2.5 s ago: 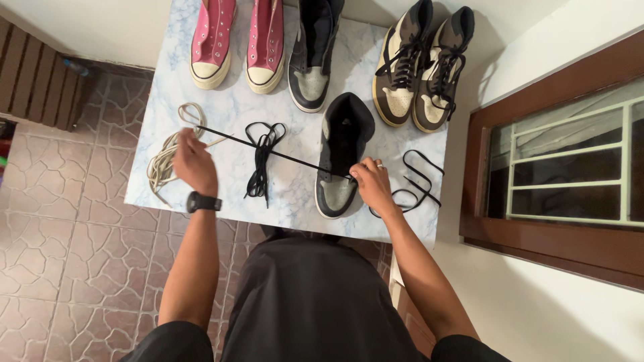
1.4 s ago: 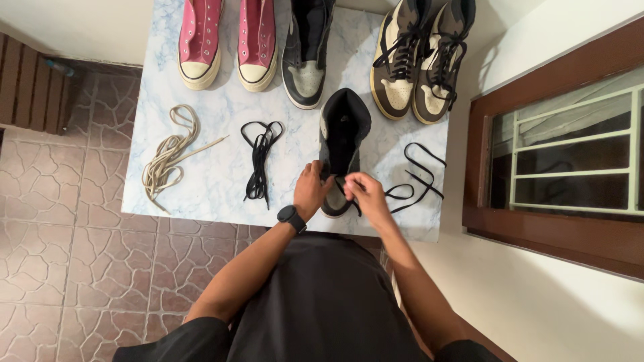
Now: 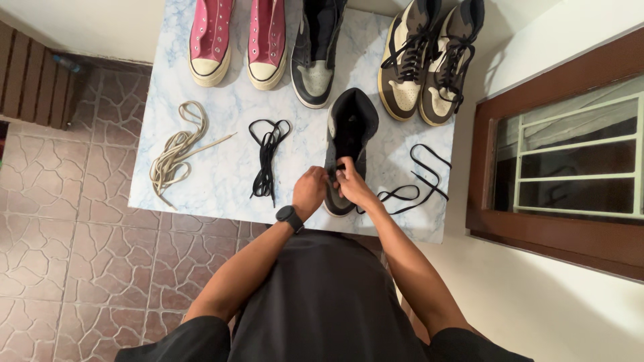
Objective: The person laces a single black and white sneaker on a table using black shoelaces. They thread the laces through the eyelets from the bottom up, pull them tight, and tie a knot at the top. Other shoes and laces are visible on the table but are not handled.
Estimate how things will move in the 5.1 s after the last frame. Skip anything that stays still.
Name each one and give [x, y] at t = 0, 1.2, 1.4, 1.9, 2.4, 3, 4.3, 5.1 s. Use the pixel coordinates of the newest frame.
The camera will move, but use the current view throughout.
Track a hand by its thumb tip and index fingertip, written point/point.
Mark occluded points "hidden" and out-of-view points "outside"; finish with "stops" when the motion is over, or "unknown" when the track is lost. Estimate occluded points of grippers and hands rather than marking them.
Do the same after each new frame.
black and grey high-top sneaker: [348, 149] [347, 152] [347, 150] [341, 149] [327, 153] [343, 149] stops
flat black shoelace: [362, 196] [336, 175] [333, 174] [335, 175] [322, 177] [336, 176] [324, 301] [324, 319]
left hand: [322, 177]/[322, 176] [258, 168]/[268, 160] [155, 165]/[155, 164] [317, 179]/[315, 166] [241, 175]/[241, 173] [185, 216]/[182, 215] outside outside
right hand: [337, 172]/[337, 167] [357, 161]/[362, 155] [358, 161]/[363, 155] [346, 176]/[364, 154] [340, 165]/[353, 160] [365, 203]/[368, 197] [337, 353]/[326, 341] outside

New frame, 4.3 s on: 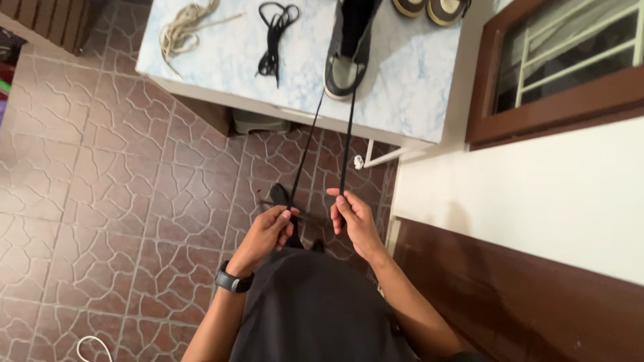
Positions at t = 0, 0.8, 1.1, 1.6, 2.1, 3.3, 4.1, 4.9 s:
flat black shoelace: [327, 151] [327, 184] [331, 203] [329, 221] [319, 253] [326, 253] [356, 237] [318, 244]
left hand: [287, 212]/[298, 215] [300, 269]/[310, 271] [306, 278]/[315, 282] [308, 285]/[316, 291] [308, 317]/[306, 324] [318, 300]/[330, 295] [348, 302]/[350, 300] [304, 235]/[325, 234]
right hand: [339, 198]/[328, 194] [333, 256]/[322, 249] [332, 264]/[321, 259] [328, 273]/[320, 274] [316, 305]/[309, 312] [313, 348]/[318, 353] [347, 294]/[339, 283] [325, 322]/[322, 322]

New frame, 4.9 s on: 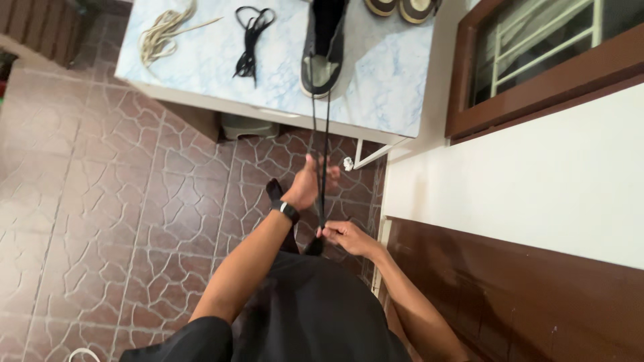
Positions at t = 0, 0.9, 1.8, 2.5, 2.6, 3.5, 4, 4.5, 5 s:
black and grey high-top sneaker: [324, 42] [324, 42] [324, 42] [324, 42] [324, 42] [324, 42] [324, 42] [324, 42] outside
flat black shoelace: [321, 161] [358, 102] [356, 47] outside outside outside [390, 5] outside [377, 10]
left hand: [308, 158]/[328, 161] [356, 91]/[360, 101] [344, 50]/[346, 57] outside outside outside/[380, 3] [351, 60]/[347, 66] [350, 29]/[348, 35] [352, 8]/[344, 3]
right hand: [323, 231]/[320, 238] [372, 109]/[371, 102] [354, 46]/[346, 48] outside outside outside outside outside [363, 2]/[362, 5]

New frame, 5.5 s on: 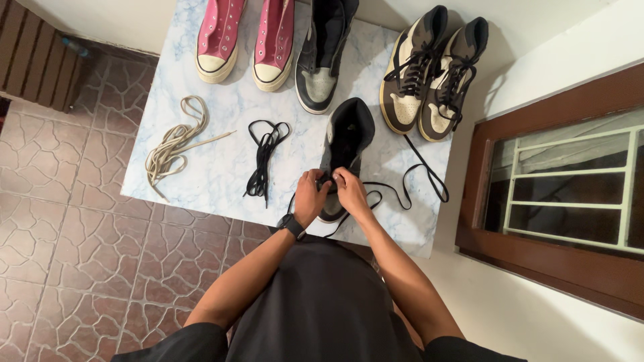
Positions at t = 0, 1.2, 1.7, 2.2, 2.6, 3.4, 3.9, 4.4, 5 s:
flat black shoelace: [350, 185] [323, 177] [330, 179] [327, 176] [327, 178] [332, 181] [333, 180] [335, 182] [349, 188]
left hand: [328, 183]/[320, 173] [62, 181]/[67, 178] [321, 181]/[316, 178] [210, 147]/[212, 151] [198, 149]/[200, 151] [319, 176]/[318, 174] [315, 170]/[313, 176] [314, 173]/[308, 176] [353, 200]/[356, 190]
right hand: [335, 175]/[335, 176] [354, 182]/[353, 174] [345, 175]/[343, 165] [345, 183]/[345, 172] [343, 186]/[345, 181] [347, 186]/[349, 186] [354, 178]/[356, 187] [355, 184]/[359, 189] [357, 195]/[363, 193]

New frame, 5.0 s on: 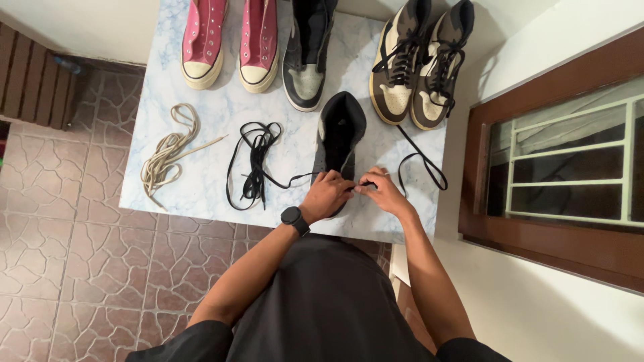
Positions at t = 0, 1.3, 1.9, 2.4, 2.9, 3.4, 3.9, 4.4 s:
flat black shoelace: [347, 183] [346, 208] [317, 186] [300, 197] [311, 190] stops
left hand: [351, 195]/[354, 185] [327, 219]/[329, 219] [295, 161]/[311, 164] [270, 141]/[275, 131] [328, 166]/[327, 165] [333, 176]/[329, 176] stops
right hand: [356, 189]/[362, 187] [474, 130]/[460, 123] [330, 179]/[323, 180] [316, 227]/[310, 225] [332, 178]/[346, 175] [338, 178]/[346, 174] stops

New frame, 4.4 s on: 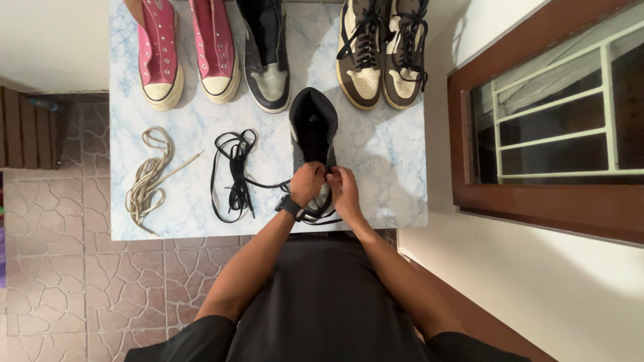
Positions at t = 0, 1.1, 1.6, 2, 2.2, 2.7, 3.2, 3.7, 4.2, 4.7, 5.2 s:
flat black shoelace: [307, 189] [321, 179] [318, 180] [328, 172] stops
left hand: [323, 171]/[323, 172] [293, 175]/[303, 157] [300, 178]/[298, 175] [298, 176]/[297, 177] [302, 179]/[300, 173] [309, 175]/[307, 173] [295, 177]/[305, 171] [305, 182]/[305, 174] [322, 170]/[324, 164] [305, 160]/[303, 178] [315, 179]/[309, 169]
right hand: [329, 175]/[333, 170] [488, 101]/[522, 96] [353, 167]/[355, 167] [479, 140]/[479, 134] [437, 149]/[438, 137] [343, 170]/[346, 168] [349, 166]/[351, 166] [352, 163]/[352, 160] [337, 176]/[330, 173] [358, 164]/[357, 158] [337, 175]/[340, 169]

